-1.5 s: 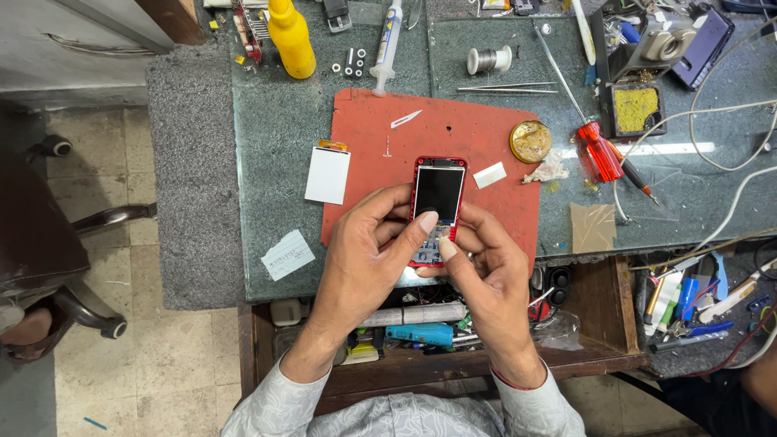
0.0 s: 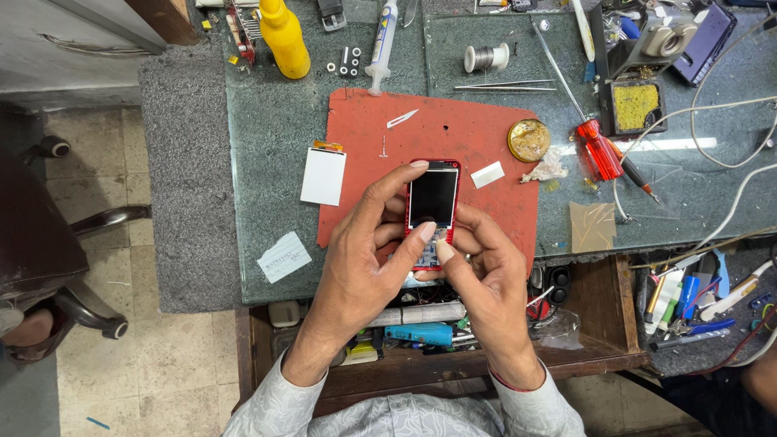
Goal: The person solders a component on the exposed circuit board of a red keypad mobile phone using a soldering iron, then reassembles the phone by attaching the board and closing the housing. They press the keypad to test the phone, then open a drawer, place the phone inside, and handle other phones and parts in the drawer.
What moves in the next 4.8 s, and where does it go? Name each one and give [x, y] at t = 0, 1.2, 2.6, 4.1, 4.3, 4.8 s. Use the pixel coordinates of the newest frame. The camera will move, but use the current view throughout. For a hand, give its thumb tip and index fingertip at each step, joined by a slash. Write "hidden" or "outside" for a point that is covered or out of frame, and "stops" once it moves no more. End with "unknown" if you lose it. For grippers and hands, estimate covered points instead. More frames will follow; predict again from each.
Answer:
red keypad phone body: [431, 216] [428, 212] [470, 190] [414, 205] [421, 206] [428, 208]
left hand: [428, 231]/[417, 165] [429, 232]/[409, 157] [409, 224]/[417, 184] [408, 223]/[393, 164] [413, 223]/[396, 159] [420, 224]/[401, 157]
right hand: [444, 245]/[443, 205] [444, 241]/[438, 197] [494, 216]/[470, 182] [568, 210]/[594, 178] [609, 203]/[670, 171] [672, 157]/[723, 130]

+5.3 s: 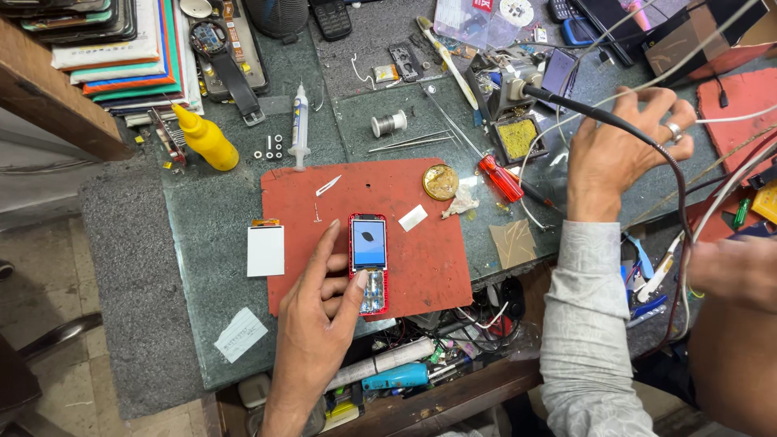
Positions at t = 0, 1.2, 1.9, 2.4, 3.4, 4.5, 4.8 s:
red keypad phone body: [369, 265] [367, 266] [362, 268] [358, 268] [345, 259] [383, 262] [383, 278]
black front cover with keypad: hidden hidden [553, 87] [553, 87] [583, 112] [494, 258] [423, 277]
purple smartphone panel: [557, 78] [561, 74] [600, 97] stops
left hand: [363, 278]/[333, 224] [361, 280]/[334, 226] [355, 282]/[329, 228] [350, 281]/[323, 228] [339, 271]/[322, 222] [379, 288]/[370, 227] [401, 303]/[384, 253]
right hand: [601, 125]/[615, 104] [541, 89]/[591, 74] [596, 103]/[627, 101] [595, 121]/[633, 111] [584, 125]/[597, 113] [524, 290]/[518, 257] [444, 313]/[446, 282]

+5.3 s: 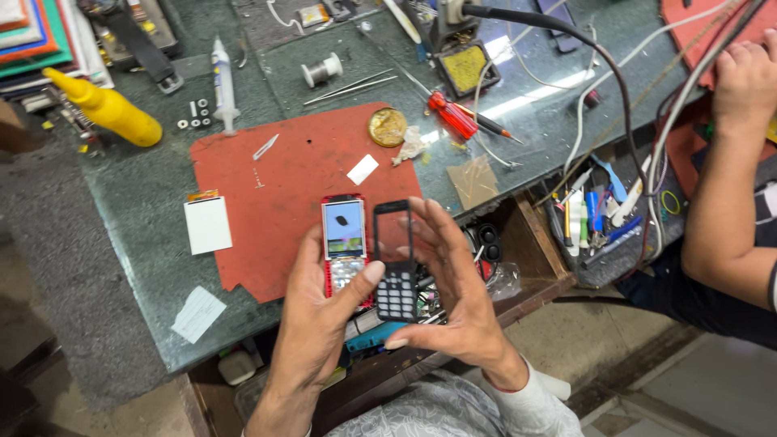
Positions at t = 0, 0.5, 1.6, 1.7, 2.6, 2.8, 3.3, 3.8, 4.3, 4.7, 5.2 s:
red keypad phone body: [346, 249] [376, 262] [368, 271] [389, 276] [372, 280] [367, 285] [368, 276] [369, 294] [362, 302] [362, 292] [373, 289]
black front cover with keypad: [395, 261] [391, 270] [371, 273] [393, 285] [373, 291] [372, 292] [370, 294] [368, 295] [360, 296] [360, 285] [372, 289]
left hand: [374, 265]/[354, 226] [348, 260]/[375, 223] [354, 282]/[368, 236] [370, 299]/[377, 256] [352, 310]/[339, 275] [353, 307]/[342, 277] [353, 299]/[347, 268] [358, 328]/[360, 290] [350, 310]/[347, 291] [329, 300]/[335, 278] [354, 308]/[352, 247]
right hand: [392, 339]/[431, 205] [380, 335]/[412, 199] [379, 305]/[395, 217] [404, 279]/[401, 239] [411, 277]/[419, 252] [385, 291]/[392, 271] [391, 269]/[394, 255] [394, 264]/[382, 268] [389, 300]/[368, 278] [390, 299]/[377, 272] [415, 282]/[405, 283]

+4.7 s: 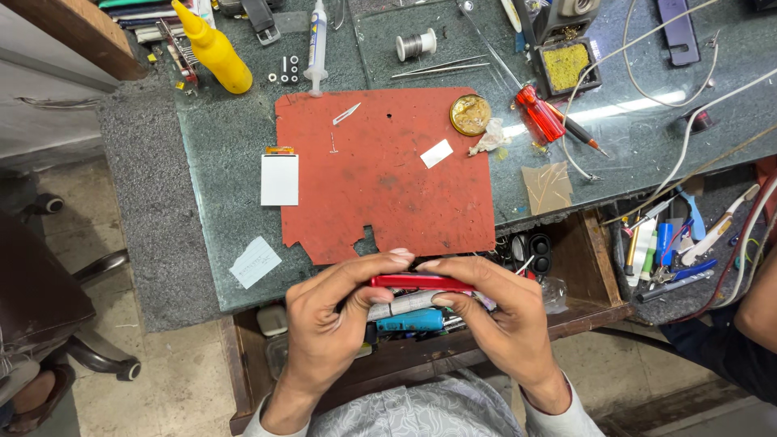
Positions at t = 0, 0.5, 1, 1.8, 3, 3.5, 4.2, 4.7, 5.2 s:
red keypad phone body: [420, 280] [431, 279] [421, 267] [394, 280] [434, 302] [416, 306] [402, 316] [395, 314] [407, 316]
black front cover with keypad: [420, 273] [431, 279] [421, 267] [386, 278] hidden hidden hidden hidden hidden
left hand: [387, 281]/[398, 261] [410, 294]/[415, 234] [433, 300]/[417, 221] [419, 313]/[394, 232] [449, 311]/[464, 277] [431, 328]/[441, 286] [418, 345]/[427, 295] [411, 344]/[422, 296] [426, 346]/[431, 298]
right hand: [444, 293]/[437, 263] [476, 281]/[467, 280] [527, 233]/[522, 225] [670, 45]/[707, 16] [652, 67]/[659, 54] [637, 50]/[648, 48] [588, 31]/[603, 30] [755, 151]/[767, 146] [711, 156]/[709, 151]

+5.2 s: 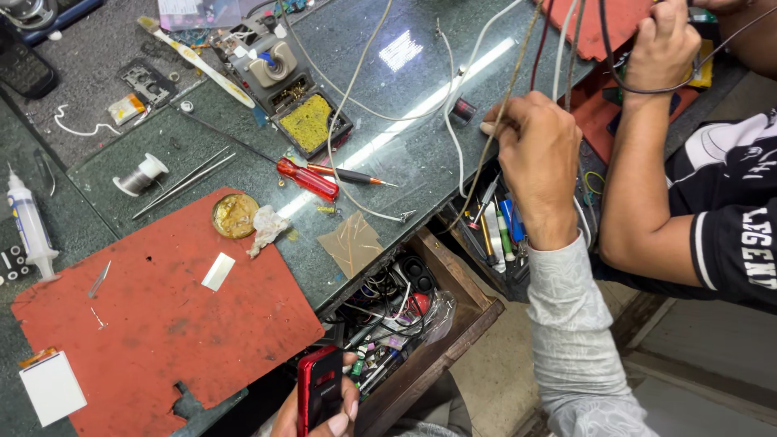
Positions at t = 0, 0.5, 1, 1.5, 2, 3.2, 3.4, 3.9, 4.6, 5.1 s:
red keypad phone body: [321, 391] [260, 354] [207, 326] [195, 331] stops
tiny screws: hidden hidden hidden [322, 381] [324, 394] [261, 400] [248, 401] [169, 396] hidden hidden
left hand: [347, 413]/[344, 354] [277, 361]/[239, 304] [257, 353]/[215, 296] [279, 318]/[340, 292] [289, 333]/[348, 315] [213, 330]/[279, 272] [182, 339]/[246, 278] [76, 353]/[118, 286] [100, 366]/[157, 297] [71, 389]/[121, 319]
right hand: [499, 123]/[495, 119] [505, 121]/[507, 117] [397, 310]/[367, 304] [400, 289]/[368, 274] [458, 170]/[464, 161] [300, 380]/[271, 382] [280, 377]/[250, 377] [246, 389]/[221, 380] [213, 430]/[160, 411] [200, 432]/[141, 409]

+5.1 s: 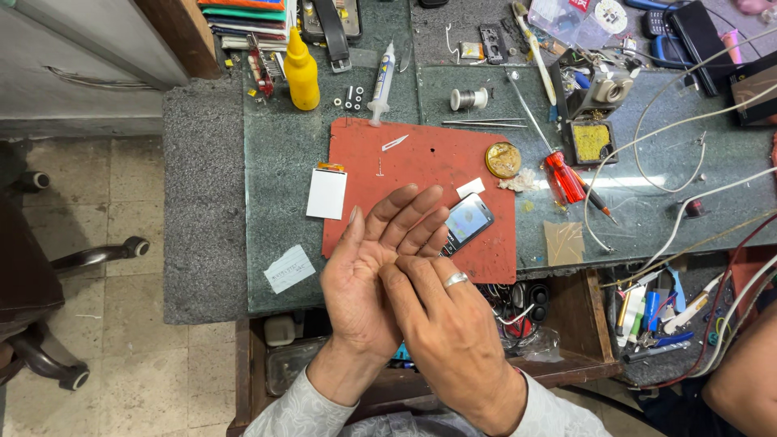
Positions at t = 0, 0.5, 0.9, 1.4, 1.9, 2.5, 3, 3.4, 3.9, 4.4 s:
red keypad phone body: [459, 228] [459, 228] [459, 228] [459, 228] [459, 228] [454, 234] [445, 239] [449, 242] [454, 240] [457, 252]
black front cover with keypad: [459, 228] [459, 228] [459, 228] [459, 228] [459, 228] [454, 234] [445, 239] [449, 242] [454, 240] [459, 259]
left hand: [353, 211]/[412, 189] [342, 202]/[399, 179] [330, 196]/[366, 172] [343, 211]/[356, 189] [343, 210]/[354, 190] [450, 271]/[447, 211] [435, 272]/[435, 202] [435, 274]/[434, 218] [451, 272]/[445, 216] [436, 270]/[460, 228]
right hand: [402, 303]/[389, 258] [401, 273]/[384, 246] [461, 67]/[465, 68] [435, 25]/[427, 18] [437, 15]/[428, 3] [512, 191]/[514, 168] [468, 249]/[479, 203] [465, 250]/[481, 205] [471, 249]/[483, 206] [478, 260]/[491, 235]

